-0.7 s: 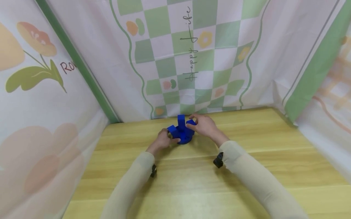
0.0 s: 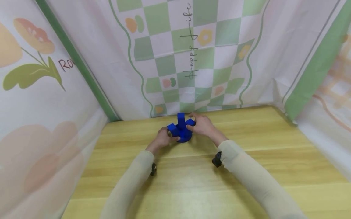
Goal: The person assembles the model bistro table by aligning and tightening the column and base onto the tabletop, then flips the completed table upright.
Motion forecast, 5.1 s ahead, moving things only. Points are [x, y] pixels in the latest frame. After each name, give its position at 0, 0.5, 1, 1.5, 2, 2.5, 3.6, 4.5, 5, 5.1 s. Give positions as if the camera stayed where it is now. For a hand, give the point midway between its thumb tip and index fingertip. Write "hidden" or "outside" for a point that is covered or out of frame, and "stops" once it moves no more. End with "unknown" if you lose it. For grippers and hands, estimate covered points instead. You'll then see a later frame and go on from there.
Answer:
right hand: [195, 123] [196, 126] [195, 129] [191, 128] [190, 127] [191, 125] [196, 127] [196, 128] [198, 133] [198, 135]

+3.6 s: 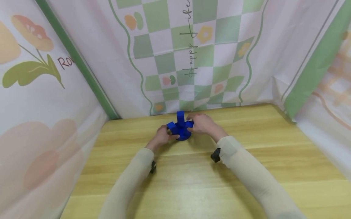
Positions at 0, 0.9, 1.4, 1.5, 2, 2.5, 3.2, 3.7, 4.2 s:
blue round model tabletop with attached legs: [183, 133] [183, 133] [182, 132] [182, 132] [182, 132] [182, 128] [183, 123] stops
blue model table leg: [189, 126] [189, 127] [189, 127] [189, 127] [189, 127] [189, 120] [190, 112] [191, 112] [194, 114]
left hand: [182, 130] [182, 131] [182, 132] [181, 132] [182, 132] [182, 129] [183, 127] [183, 124] [182, 121]
right hand: [195, 125] [196, 126] [198, 131] [198, 133] [196, 133] [197, 128] [200, 120] [200, 123] [202, 122]

